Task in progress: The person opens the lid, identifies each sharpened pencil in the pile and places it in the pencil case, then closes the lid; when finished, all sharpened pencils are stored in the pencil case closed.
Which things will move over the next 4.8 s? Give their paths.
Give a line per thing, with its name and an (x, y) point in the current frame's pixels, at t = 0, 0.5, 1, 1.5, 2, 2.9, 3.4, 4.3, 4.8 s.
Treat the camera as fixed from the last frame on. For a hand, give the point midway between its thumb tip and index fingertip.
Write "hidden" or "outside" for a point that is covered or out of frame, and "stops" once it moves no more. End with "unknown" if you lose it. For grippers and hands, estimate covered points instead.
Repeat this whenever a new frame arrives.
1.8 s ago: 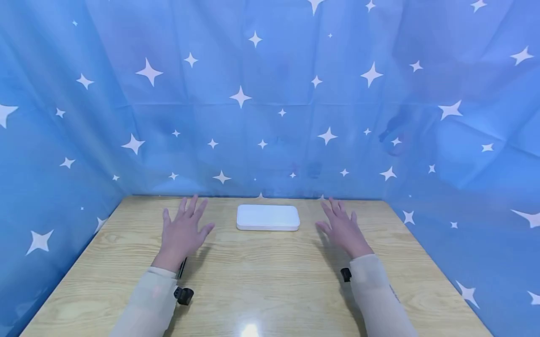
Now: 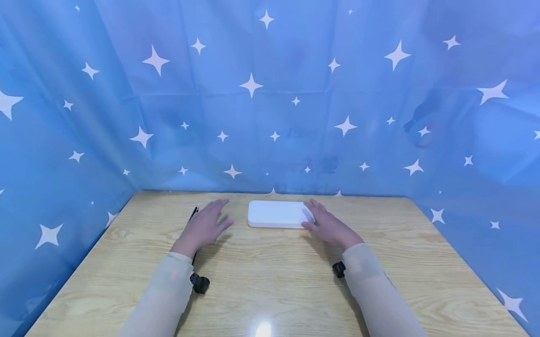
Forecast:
left hand: (237, 210) (241, 207) (251, 214) (255, 219) (261, 212) stops
right hand: (311, 212) (306, 209) (301, 214) (301, 214) (300, 214) (297, 218) (294, 212) stops

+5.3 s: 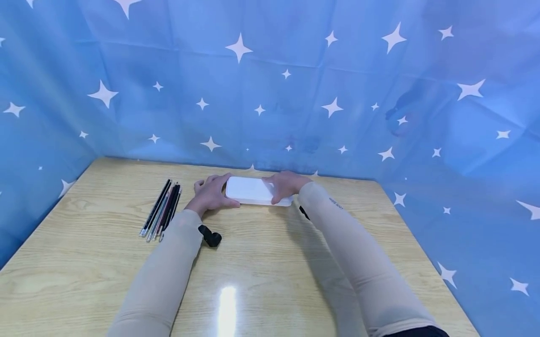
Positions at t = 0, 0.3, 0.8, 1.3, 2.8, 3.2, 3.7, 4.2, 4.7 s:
right hand: (272, 191) (271, 191) (266, 190) (266, 188) (274, 189) (286, 192) (289, 188) (292, 181) (295, 166)

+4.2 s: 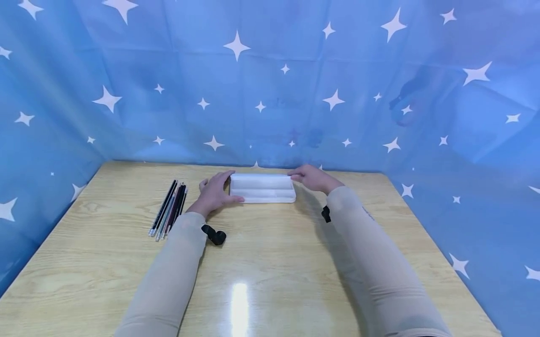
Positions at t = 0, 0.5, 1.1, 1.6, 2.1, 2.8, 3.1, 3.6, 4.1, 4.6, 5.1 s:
left hand: (245, 184) (243, 181) (245, 182) (244, 182) (245, 182) (242, 181) (230, 173) (200, 172) (200, 182) stops
right hand: (296, 176) (299, 162) (297, 156) (298, 157) (299, 180) (293, 190) stops

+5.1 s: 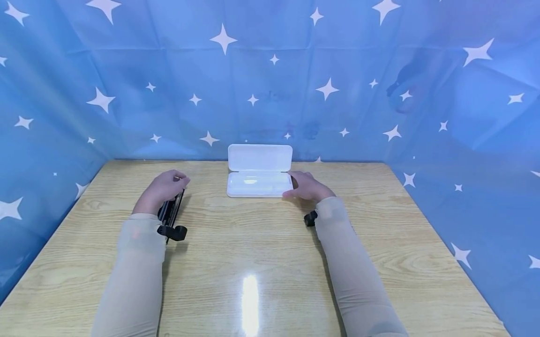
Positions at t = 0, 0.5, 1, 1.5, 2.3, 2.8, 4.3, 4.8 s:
dark striped pencil: (176, 212) (194, 215) (220, 209) stops
black pencil: hidden hidden hidden hidden (178, 204) (181, 205) (190, 208) (190, 208)
left hand: (194, 178) (208, 180) (197, 177) (197, 177) (201, 176) (196, 184) (185, 182) (188, 188)

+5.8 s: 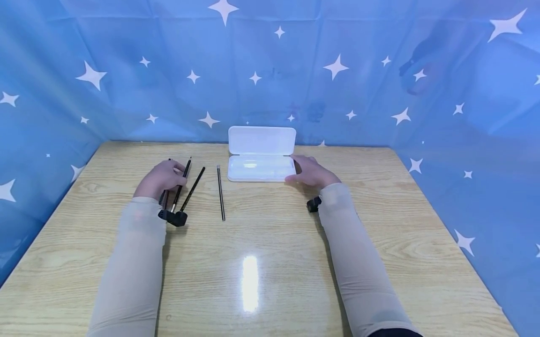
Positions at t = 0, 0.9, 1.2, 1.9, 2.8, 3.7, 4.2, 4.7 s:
sharpened black pencil with eraser: (181, 184) (182, 180) (186, 178) (193, 160) (189, 142) (191, 138) (200, 138) (212, 137)
left hand: (191, 175) (193, 171) (197, 167) (201, 150) (198, 135) (199, 131) (208, 132) (220, 131)

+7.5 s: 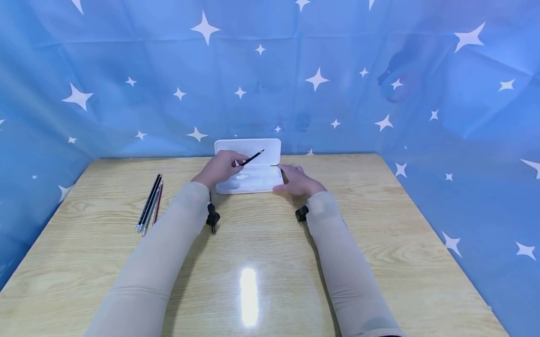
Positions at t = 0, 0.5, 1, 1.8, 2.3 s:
sharpened black pencil with eraser: (244, 163) (249, 174) (248, 178) (245, 174) (245, 174)
left hand: (253, 164) (258, 174) (257, 176) (207, 161) (176, 162)

